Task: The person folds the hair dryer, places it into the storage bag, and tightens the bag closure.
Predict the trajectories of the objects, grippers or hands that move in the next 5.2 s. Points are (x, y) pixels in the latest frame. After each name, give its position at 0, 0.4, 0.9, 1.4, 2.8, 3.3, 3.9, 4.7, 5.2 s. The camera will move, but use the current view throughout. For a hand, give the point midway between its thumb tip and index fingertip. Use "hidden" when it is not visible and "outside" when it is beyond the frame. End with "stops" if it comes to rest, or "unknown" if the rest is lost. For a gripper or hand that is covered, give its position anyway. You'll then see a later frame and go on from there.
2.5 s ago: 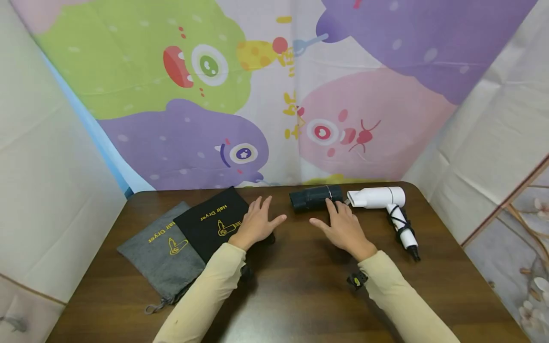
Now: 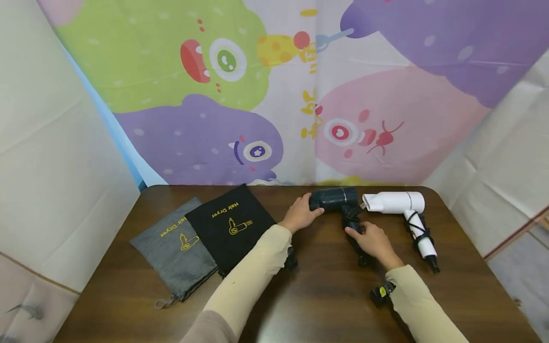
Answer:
dark teal hair dryer: (341, 201) (341, 201) (340, 200) (341, 201) (332, 200) (322, 206) (317, 209) (311, 215) (307, 216)
right hand: (347, 224) (346, 225) (346, 225) (346, 228) (342, 225) (338, 231) (332, 235) stops

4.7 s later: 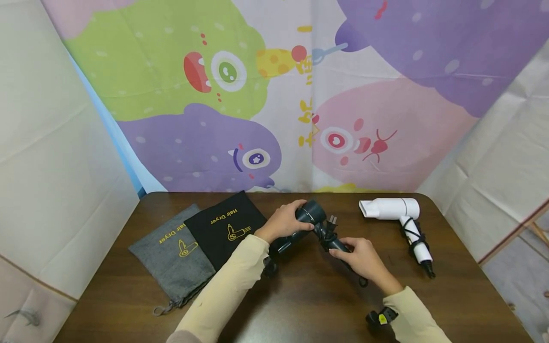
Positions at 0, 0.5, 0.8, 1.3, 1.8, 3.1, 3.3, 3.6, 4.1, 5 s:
dark teal hair dryer: (309, 220) (305, 221) (303, 224) (295, 228) (287, 232) (283, 240) (283, 239) (284, 236) (281, 232) (287, 237)
left hand: (306, 210) (302, 212) (299, 214) (292, 218) (284, 222) (276, 230) (277, 227) (276, 224) (274, 219) (274, 219)
right hand: (328, 243) (326, 242) (324, 243) (318, 245) (313, 247) (310, 251) (310, 251) (310, 248) (307, 247) (307, 243)

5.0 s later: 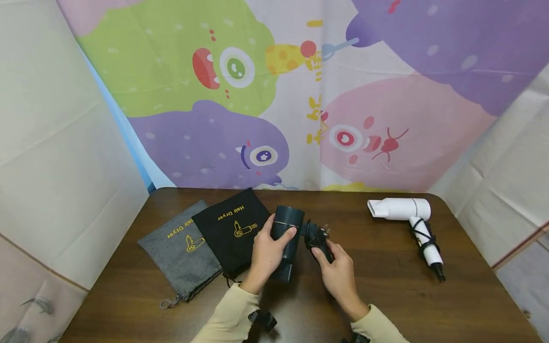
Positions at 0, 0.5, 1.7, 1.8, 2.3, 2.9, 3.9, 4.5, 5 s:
dark teal hair dryer: (293, 235) (295, 239) (294, 237) (294, 236) (298, 240) (297, 240) (301, 242) (299, 247) (299, 249)

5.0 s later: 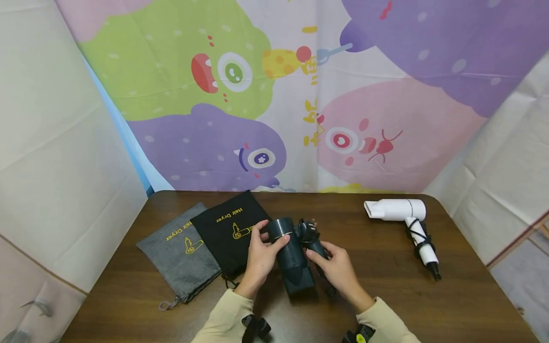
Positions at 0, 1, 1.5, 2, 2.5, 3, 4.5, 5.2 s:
dark teal hair dryer: (297, 250) (292, 247) (292, 248) (294, 248) (298, 249) (304, 249) (309, 252) (310, 252)
left hand: (275, 225) (268, 223) (269, 225) (271, 227) (270, 226) (261, 230) (255, 249) (257, 249)
right hand: (304, 244) (310, 243) (307, 249) (309, 248) (313, 249) (318, 248) (323, 248) (324, 249)

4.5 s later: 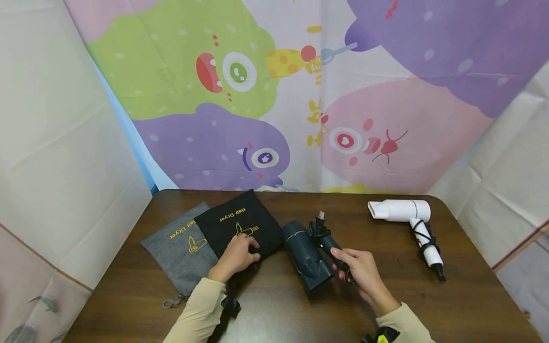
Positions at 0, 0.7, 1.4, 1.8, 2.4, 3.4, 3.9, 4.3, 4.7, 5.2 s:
dark teal hair dryer: (312, 252) (313, 252) (313, 252) (313, 251) (304, 255) (296, 261) (294, 261) (293, 261) (291, 259) (288, 263)
black drawstring bag: (239, 231) (240, 231) (241, 229) (243, 229) (249, 231) (254, 234) (258, 233) (261, 232) (267, 230) (279, 226)
left hand: (258, 249) (260, 249) (260, 236) (262, 227) (271, 221) (287, 228) (288, 228) (288, 225) (291, 225) (301, 234)
right hand: (326, 248) (327, 249) (328, 248) (328, 248) (321, 252) (310, 257) (308, 257) (305, 257) (302, 256) (296, 254)

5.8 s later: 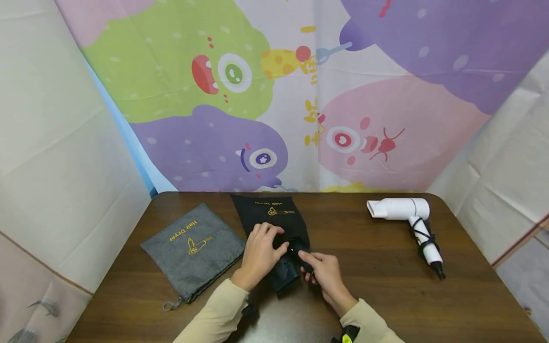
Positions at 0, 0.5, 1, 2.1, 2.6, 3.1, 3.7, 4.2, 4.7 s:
dark teal hair dryer: (287, 259) (289, 257) (294, 255) (297, 252) hidden hidden hidden hidden hidden
left hand: (283, 235) (274, 239) (286, 250) (284, 237) (302, 228) (307, 243) (299, 235) stops
right hand: (296, 251) (297, 249) (297, 244) (298, 239) (295, 240) (291, 234) (289, 240) (305, 251) (315, 242)

